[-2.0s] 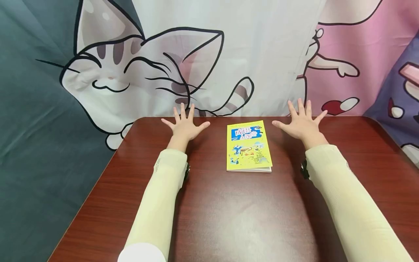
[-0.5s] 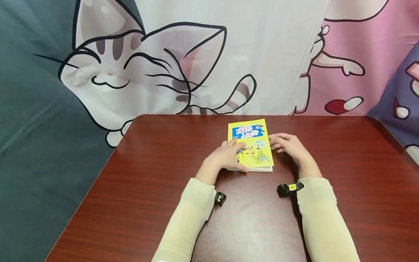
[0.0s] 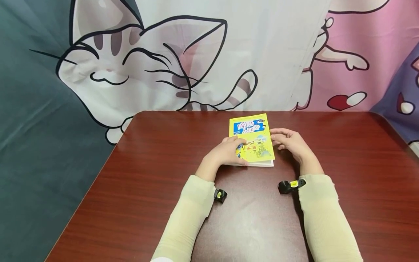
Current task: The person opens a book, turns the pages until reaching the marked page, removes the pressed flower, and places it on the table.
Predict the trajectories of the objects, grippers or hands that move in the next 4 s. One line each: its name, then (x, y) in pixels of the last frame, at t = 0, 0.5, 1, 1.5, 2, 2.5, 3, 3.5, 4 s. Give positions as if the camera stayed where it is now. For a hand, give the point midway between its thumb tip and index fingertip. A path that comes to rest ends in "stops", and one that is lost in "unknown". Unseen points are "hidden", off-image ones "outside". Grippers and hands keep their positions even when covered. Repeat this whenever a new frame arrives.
yellow paperback book: (251, 140) (251, 138) (250, 138) (250, 139) (239, 137) (235, 138) stops
left hand: (248, 153) (248, 148) (246, 145) (243, 130) (210, 131) (211, 138) stops
right hand: (271, 134) (269, 129) (261, 133) (254, 140) (256, 139) (268, 146) (266, 153) (267, 146) (266, 146)

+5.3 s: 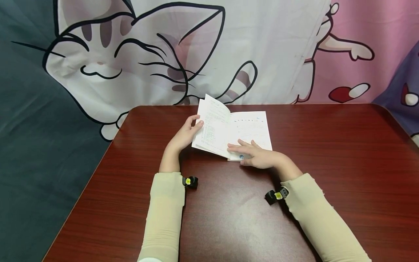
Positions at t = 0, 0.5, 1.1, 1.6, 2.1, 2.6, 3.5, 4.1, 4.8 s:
left hand: (201, 118) (201, 120) (202, 126) stops

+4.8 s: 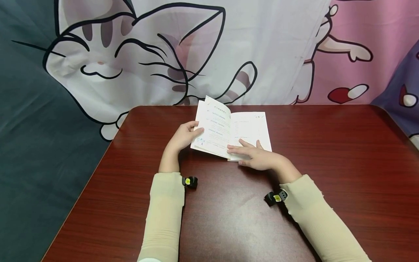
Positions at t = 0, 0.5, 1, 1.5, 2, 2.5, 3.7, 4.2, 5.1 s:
right hand: (232, 156) (242, 149) (265, 145) (266, 148) (266, 147) (269, 143) (237, 153) (229, 161) (245, 146)

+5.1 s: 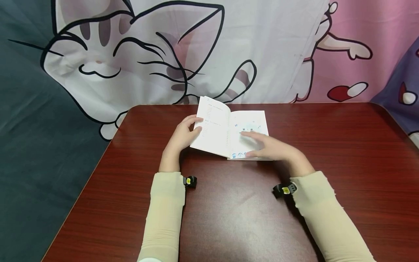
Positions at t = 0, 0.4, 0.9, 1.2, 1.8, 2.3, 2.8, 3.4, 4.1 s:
right hand: (244, 145) (266, 142) (266, 145) (266, 146) (265, 140) (248, 150) (234, 157) unknown

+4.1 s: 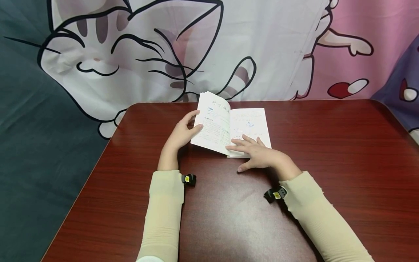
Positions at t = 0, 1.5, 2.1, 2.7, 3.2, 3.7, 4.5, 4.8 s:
right hand: (232, 160) (264, 144) (266, 136) (253, 140) (238, 151) (231, 158) (232, 156) (242, 148)

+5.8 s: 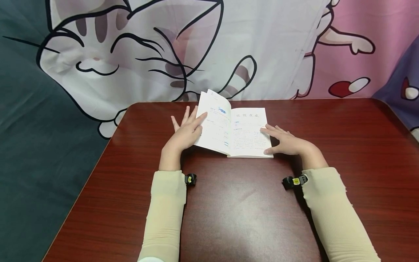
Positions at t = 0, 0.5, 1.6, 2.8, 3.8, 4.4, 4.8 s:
right hand: (263, 140) (264, 139) (265, 135) (235, 154) (240, 150) (266, 143) (266, 144)

